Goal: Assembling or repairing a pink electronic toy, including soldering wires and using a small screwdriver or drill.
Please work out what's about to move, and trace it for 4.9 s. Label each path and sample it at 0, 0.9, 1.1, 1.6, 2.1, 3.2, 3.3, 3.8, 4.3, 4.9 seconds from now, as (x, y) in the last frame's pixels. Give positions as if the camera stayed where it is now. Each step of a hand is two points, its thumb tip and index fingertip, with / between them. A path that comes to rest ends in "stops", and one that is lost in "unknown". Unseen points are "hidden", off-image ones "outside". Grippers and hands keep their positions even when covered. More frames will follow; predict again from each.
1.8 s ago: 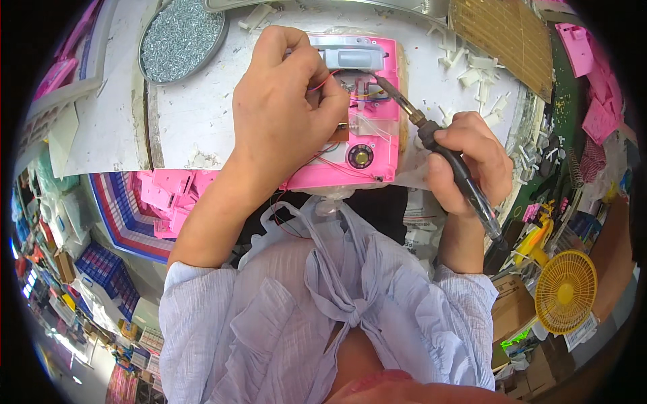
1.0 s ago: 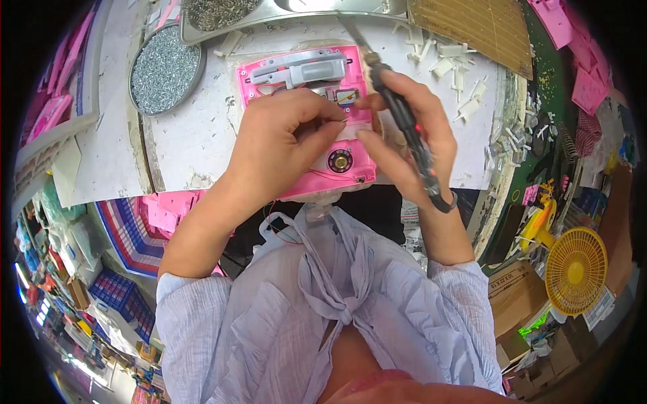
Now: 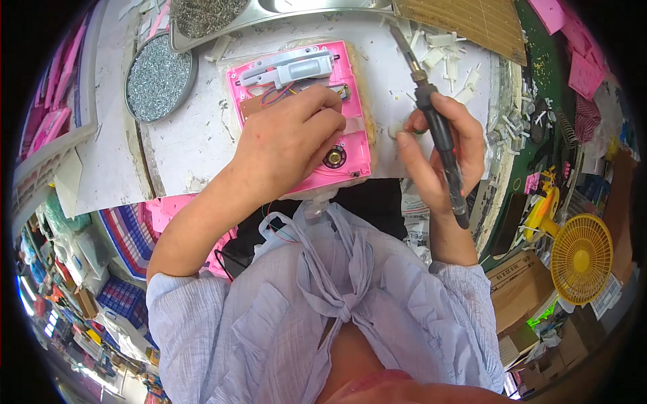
black soldering iron: (437, 123) (442, 185) (422, 180) (406, 173) (404, 181) (414, 174) (414, 174) (411, 173) (407, 173) (424, 183)
left hand: (330, 139)/(340, 126) (314, 145)/(316, 135) (315, 146)/(318, 136) (316, 147)/(320, 135) (318, 148)/(319, 139) (317, 146)/(321, 140) (316, 146)/(320, 140) (315, 147)/(319, 140) (315, 148)/(318, 142) (320, 153)/(320, 144)
right hand: (397, 136)/(428, 94) (438, 184)/(441, 160) (406, 181)/(409, 166) (398, 180)/(399, 164) (405, 191)/(411, 172) (409, 190)/(415, 171) (409, 190)/(415, 172) (401, 188)/(406, 172) (394, 184)/(397, 166) (429, 194)/(436, 169)

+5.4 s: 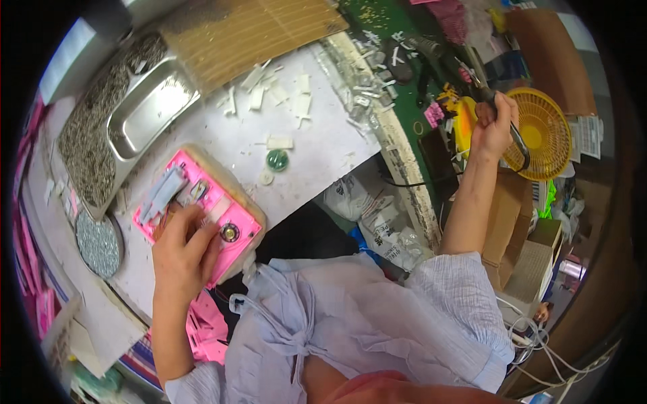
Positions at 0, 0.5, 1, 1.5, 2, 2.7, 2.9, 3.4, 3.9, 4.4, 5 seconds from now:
black soldering iron: (489, 98) (456, 71) (421, 48) stops
left hand: (215, 237)/(212, 227) (190, 248)/(183, 237) (211, 239)/(211, 223) (212, 239)/(207, 224) (200, 214)/(191, 191) (189, 197)/(180, 187) (187, 197)/(178, 187) (186, 199)/(180, 186) (192, 204)/(193, 187) stops
right hand: (494, 94)/(495, 96) (428, 96)/(416, 85) (238, 236)/(239, 227) (221, 193)/(225, 181) (211, 179)/(222, 172) (213, 183)/(220, 166) (207, 189)/(207, 172) (209, 188)/(203, 172) (224, 217)/(215, 212) (236, 232)/(230, 223) (239, 236)/(236, 228)

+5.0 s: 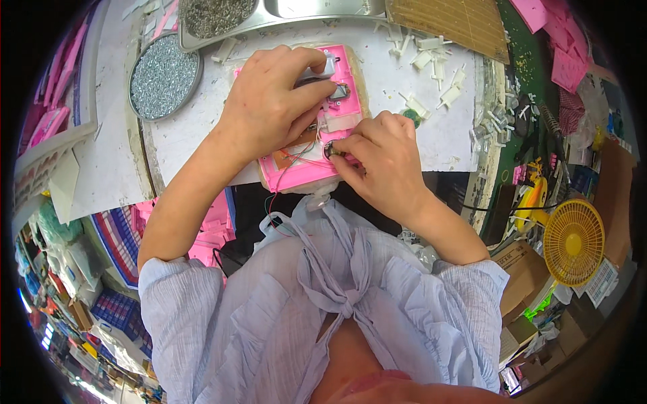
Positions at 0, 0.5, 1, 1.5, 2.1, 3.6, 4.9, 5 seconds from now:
pink plastic back cover: hidden hidden (526, 9) (572, 36) (293, 37) (309, 113) (298, 116) (300, 116)
left hand: (315, 99)/(334, 86) (307, 105)/(323, 86) (318, 118)/(330, 96) (320, 99)/(340, 85) (280, 88)/(288, 69) (278, 160)/(249, 113) (264, 168)/(244, 131) (268, 168)/(241, 123)
right hand: (339, 159)/(343, 150) (423, 85)/(428, 67) (522, 19)/(529, 25) (569, 50)/(572, 51) (401, 62)/(395, 28) (369, 158)/(354, 104) (355, 158)/(332, 110) (352, 157)/(331, 107)

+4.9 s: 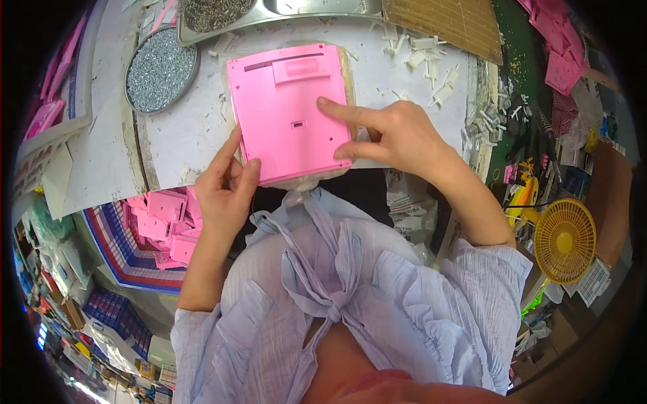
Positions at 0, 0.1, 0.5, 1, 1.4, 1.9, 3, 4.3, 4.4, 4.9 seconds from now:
left hand: (256, 165)/(237, 128) (260, 165)/(235, 120) (272, 183)/(251, 112) (268, 178)/(254, 115) (270, 175)/(268, 122) (244, 148)/(243, 109) (226, 98)/(224, 100) (156, 65)/(149, 77) (157, 67)/(150, 79) (327, 149)/(326, 143)
right hand: (346, 156)/(324, 108) (343, 154)/(324, 105) (342, 169)/(321, 117) (355, 144)/(341, 111) (340, 85)/(352, 80) (255, 42)/(250, 32) (326, 49)/(334, 46) (316, 82)/(323, 72) (333, 105)/(340, 96) (356, 105)/(352, 89)

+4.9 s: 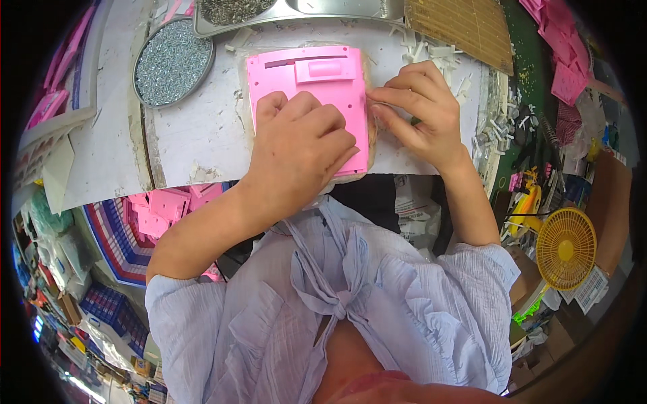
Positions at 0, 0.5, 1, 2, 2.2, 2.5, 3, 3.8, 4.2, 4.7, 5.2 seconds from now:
gray electric screwdriver: hidden hidden hidden (541, 170) (538, 161) (520, 213) (513, 209) (543, 168) (523, 189) (531, 47) (490, 226)
left hand: (345, 151)/(344, 145) (180, 73)/(169, 65) (160, 55)/(154, 57) (304, 150)/(298, 143) (313, 161)/(312, 151) (347, 182)/(350, 172) (350, 186)/(349, 174) (308, 158)/(299, 152) (303, 152)/(301, 144) (248, 149)/(238, 149) (315, 145)/(305, 140)

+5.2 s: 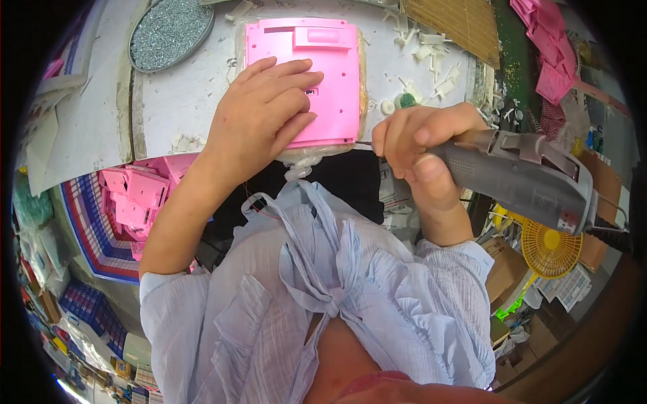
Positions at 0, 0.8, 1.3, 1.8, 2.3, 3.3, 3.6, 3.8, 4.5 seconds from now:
gray electric screwdriver: (495, 172) (517, 128) outside outside outside outside outside outside outside
left hand: (306, 114)/(296, 107) (309, 120)/(298, 114) (311, 125)/(299, 119) (311, 128)/(297, 124) (311, 126)/(298, 121) (235, 64)/(223, 44) (178, 40)/(175, 40) (178, 36)/(171, 40) (215, 52)/(206, 51)
right hand: (415, 166)/(425, 135) (384, 119)/(406, 110) outside outside outside outside outside outside outside

